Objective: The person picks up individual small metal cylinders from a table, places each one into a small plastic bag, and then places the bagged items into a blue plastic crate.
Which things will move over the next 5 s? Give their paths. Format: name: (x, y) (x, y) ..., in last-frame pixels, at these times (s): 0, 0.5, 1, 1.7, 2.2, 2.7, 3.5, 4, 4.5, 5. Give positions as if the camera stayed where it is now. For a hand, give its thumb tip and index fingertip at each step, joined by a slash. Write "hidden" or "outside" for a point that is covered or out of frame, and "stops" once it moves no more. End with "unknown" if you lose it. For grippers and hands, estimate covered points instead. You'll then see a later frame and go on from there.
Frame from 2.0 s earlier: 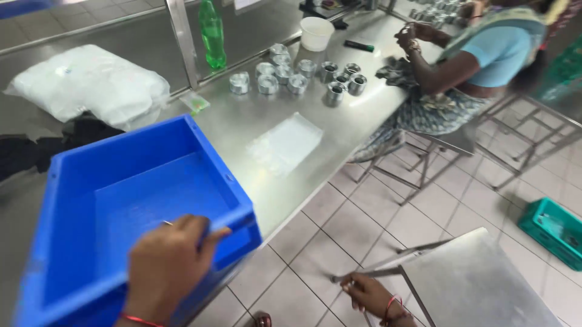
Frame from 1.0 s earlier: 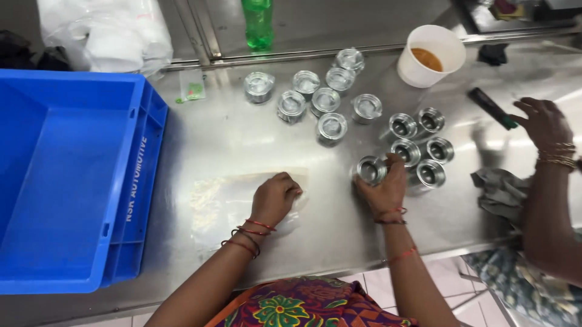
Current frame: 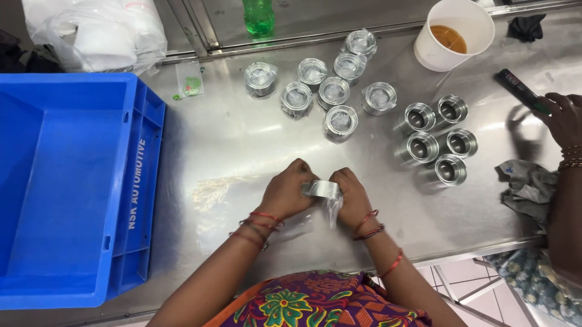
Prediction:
metal cylinder: (324, 189) (365, 166) (344, 155) stops
metal cylinder: (420, 147) (420, 147) (369, 197) (327, 202) (373, 189) (379, 156) stops
metal cylinder: (417, 118) (417, 118) (417, 118) (417, 118) (417, 118) (414, 148) (338, 203) (361, 200) (375, 125) (375, 125)
metal cylinder: (447, 171) (447, 171) (447, 171) (447, 171) (447, 171) (447, 171) (447, 171) (447, 171) (447, 167) (368, 205)
small clear plastic bag: (331, 204) (367, 165) (348, 154) (348, 154) (348, 154) (348, 154) (348, 154) hidden hidden hidden
small clear plastic bag: hidden (307, 217) (319, 210) (333, 219) (372, 189) (383, 153) (383, 153) (383, 153) hidden hidden
small clear plastic bag: hidden hidden hidden hidden hidden (322, 214) (337, 211) (362, 200) (377, 126) (377, 126)
small clear plastic bag: hidden hidden hidden hidden hidden hidden hidden hidden (319, 218) (330, 212)
left hand: (319, 199)/(315, 181) (314, 207)/(310, 195) (323, 201)/(323, 199) (324, 211)/(323, 193) (315, 210)/(311, 193) (321, 207)/(320, 205) (329, 211)/(330, 197) (317, 202)/(316, 188) (318, 208)/(316, 206) (340, 212)/(339, 210)
right hand: (323, 198)/(330, 182) (367, 185)/(376, 164) (369, 202)/(388, 164) (328, 204)/(339, 197) (368, 195)/(372, 187) (405, 166)/(408, 132) (328, 205)/(334, 196) (358, 207)/(360, 192) (423, 170)/(478, 151) (357, 219)/(354, 190)

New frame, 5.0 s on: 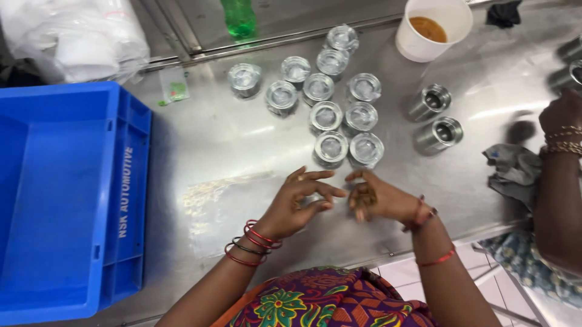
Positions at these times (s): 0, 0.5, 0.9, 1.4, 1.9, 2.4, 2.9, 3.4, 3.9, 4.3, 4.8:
metal cylinder: (358, 197) (317, 199) (346, 196) (348, 178) stops
metal cylinder: (442, 134) (442, 134) (442, 134) (434, 138) (349, 221) (307, 206) (312, 189) (291, 172) stops
metal cylinder: (432, 100) (432, 100) (432, 100) (432, 100) (432, 100) (432, 100) (432, 100) (421, 121) (290, 233) (283, 229) (311, 205)
small clear plastic bag: (318, 205) (326, 214) (346, 196) (348, 178) (348, 178) (348, 178) hidden hidden hidden hidden hidden
small clear plastic bag: hidden hidden hidden (313, 222) (316, 227) (309, 210) (313, 189) (290, 172) (290, 172) (290, 172) hidden
small clear plastic bag: hidden hidden hidden hidden hidden hidden hidden (287, 235) (283, 234) (291, 224) (315, 203)
left hand: (329, 205)/(328, 203) (314, 207)/(313, 188) (315, 206)/(312, 192) (311, 216)/(311, 213) (323, 223)/(324, 220) (302, 215)/(301, 194) (290, 221)/(288, 212) (288, 225)/(287, 223) (284, 226)/(284, 222) (281, 224)/(280, 218) (302, 211)/(301, 192)
right hand: (348, 212)/(345, 183) (318, 205)/(324, 193) (348, 208)/(347, 194) (420, 154)/(446, 125) (343, 239)/(340, 206) (316, 211)/(320, 198) (318, 208)/(317, 192) (416, 137)/(423, 103) (316, 233)/(316, 207) (284, 223)/(292, 206) (312, 209)/(316, 188)

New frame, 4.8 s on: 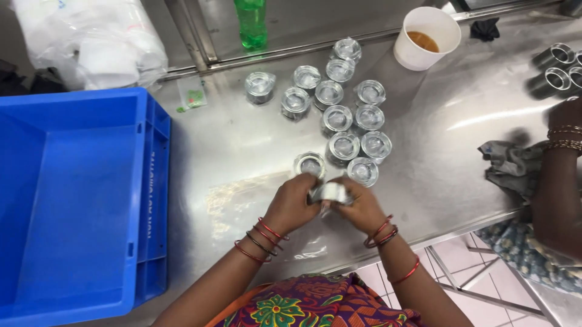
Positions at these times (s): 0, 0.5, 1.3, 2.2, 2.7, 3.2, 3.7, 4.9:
metal cylinder: (343, 148) (343, 148) (330, 173) (104, 269) (43, 291) hidden hidden hidden
metal cylinder: (375, 146) (375, 146) (375, 146) hidden hidden (359, 140) hidden (75, 254)
metal cylinder: (368, 119) (368, 119) (368, 119) (368, 119) (368, 119) (368, 119) (348, 115) (93, 247)
metal cylinder: (362, 172) (360, 166) (345, 174) (111, 266) (54, 288) hidden hidden hidden
metal cylinder: (309, 167) (318, 151) (310, 177) (52, 282) outside hidden hidden hidden
metal cylinder: (333, 193) (342, 187) (357, 177) (100, 268) (54, 285) hidden hidden hidden
bagged metal cylinder: (295, 103) (295, 103) (295, 103) (295, 103) (295, 103) (295, 103) (290, 92) (22, 264)
bagged metal cylinder: (336, 121) (336, 121) (336, 121) (336, 121) (336, 121) (336, 121) (336, 121) (58, 256)
left hand: (321, 202)/(318, 185) (329, 169)/(318, 141) (324, 193)/(312, 158) (78, 257)/(91, 248) (68, 255)/(76, 251) (195, 142)/(195, 121) (302, 109)/(293, 74) (48, 293)/(60, 225)
right hand: (329, 201)/(331, 181) (343, 178)/(371, 149) (345, 189)/(348, 160) (118, 249)/(124, 238) (22, 261)/(75, 230) (345, 151)/(377, 127) (340, 127)/(354, 97) (80, 283)/(70, 228)

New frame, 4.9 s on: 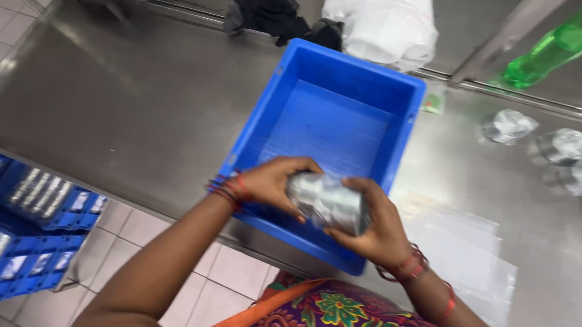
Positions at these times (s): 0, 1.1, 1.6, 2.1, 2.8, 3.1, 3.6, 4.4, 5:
metal cylinder: (355, 213) hidden hidden hidden hidden hidden (343, 231) stops
metal cylinder: (337, 205) hidden hidden hidden hidden hidden (327, 226) stops
bagged metal cylinder: (507, 126) (507, 126) (507, 126) (508, 122) (521, 164) (344, 117) hidden hidden hidden
bagged metal cylinder: (303, 191) (319, 212) hidden hidden hidden hidden hidden hidden hidden
bagged metal cylinder: (559, 145) (559, 145) (559, 145) (559, 145) (543, 178) (370, 125) hidden hidden hidden
bagged metal cylinder: (567, 177) (567, 177) (567, 177) (573, 171) (572, 191) (396, 130) (301, 177) hidden hidden
bagged metal cylinder: outside outside outside outside outside outside outside outside (572, 151)
bagged metal cylinder: outside outside outside outside outside outside outside outside (498, 156)
bagged metal cylinder: outside outside outside outside outside (420, 135) (316, 181) hidden hidden
left hand: (305, 224)/(330, 174) (313, 240)/(326, 209) (416, 183)/(424, 129) (512, 145)/(523, 113) (537, 189)/(529, 160) (371, 121)/(368, 102) (311, 157)/(309, 160) (506, 183)/(511, 169) (428, 147)/(427, 136)
right hand: (335, 235)/(354, 187) (325, 236)/(336, 199) outside (545, 173)/outside (556, 203)/(581, 181) (388, 150)/(415, 108) (328, 148)/(325, 156) (569, 155)/outside (560, 155)/outside

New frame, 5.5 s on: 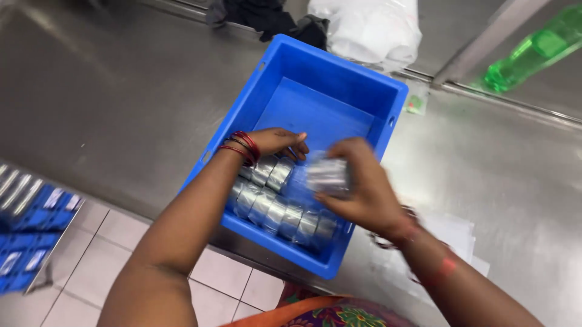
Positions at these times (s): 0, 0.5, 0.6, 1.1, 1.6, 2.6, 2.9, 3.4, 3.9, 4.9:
metal cylinder: hidden hidden hidden outside outside outside outside outside (561, 293) (559, 283)
small clear plastic bag: hidden hidden hidden (499, 309) (500, 304) (534, 289) (535, 270) (570, 220) stops
small clear plastic bag: hidden hidden hidden hidden hidden hidden hidden (482, 262) (526, 270) (527, 277)
left hand: (305, 135)/(304, 150) (328, 177)/(330, 173) (314, 180)/(322, 174) (459, 289)/(469, 287) (483, 297)/(476, 287) (513, 279)/(522, 254) (495, 263)/(497, 254) (486, 269)/(482, 266) (533, 276)/(534, 275) (551, 292)/(548, 286)
right hand: (321, 193)/(334, 151) (303, 200)/(300, 187) (297, 208)/(292, 190) (581, 296)/outside (560, 278)/outside (504, 269)/(515, 265) (500, 273)/(506, 265) outside (531, 297)/(525, 270) (518, 293)/(525, 269)

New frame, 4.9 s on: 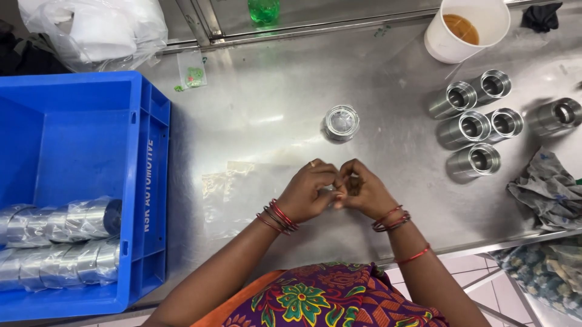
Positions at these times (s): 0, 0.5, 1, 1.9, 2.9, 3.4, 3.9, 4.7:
metal cylinder: (342, 187) (344, 184) (348, 182) (361, 106) stops
metal cylinder: (476, 161) (476, 161) (476, 161) (355, 194) (359, 185) (333, 88) stops
metal cylinder: (455, 98) (455, 98) (455, 98) (455, 98) (455, 98) (447, 100) (331, 187) (329, 187)
small clear plastic bag: (329, 193) (343, 199) (347, 188) (361, 109) stops
small clear plastic bag: hidden hidden hidden (343, 194) (356, 184) (333, 88) stops
small clear plastic bag: hidden hidden hidden hidden hidden (302, 184) (322, 192) (330, 190)
left hand: (343, 198)/(339, 193) (342, 204)/(333, 170) (343, 193)/(336, 178) (338, 196)/(339, 191) (327, 195)/(327, 178) (311, 191)/(308, 189) (322, 190)/(323, 184) (321, 196)/(318, 184)
right hand: (337, 207)/(344, 180) (341, 191)/(345, 179) (342, 193)/(344, 187) (364, 199)/(372, 177) (356, 193)/(361, 179) (438, 111)/(461, 71) (348, 193)/(349, 168) (328, 202)/(328, 184)

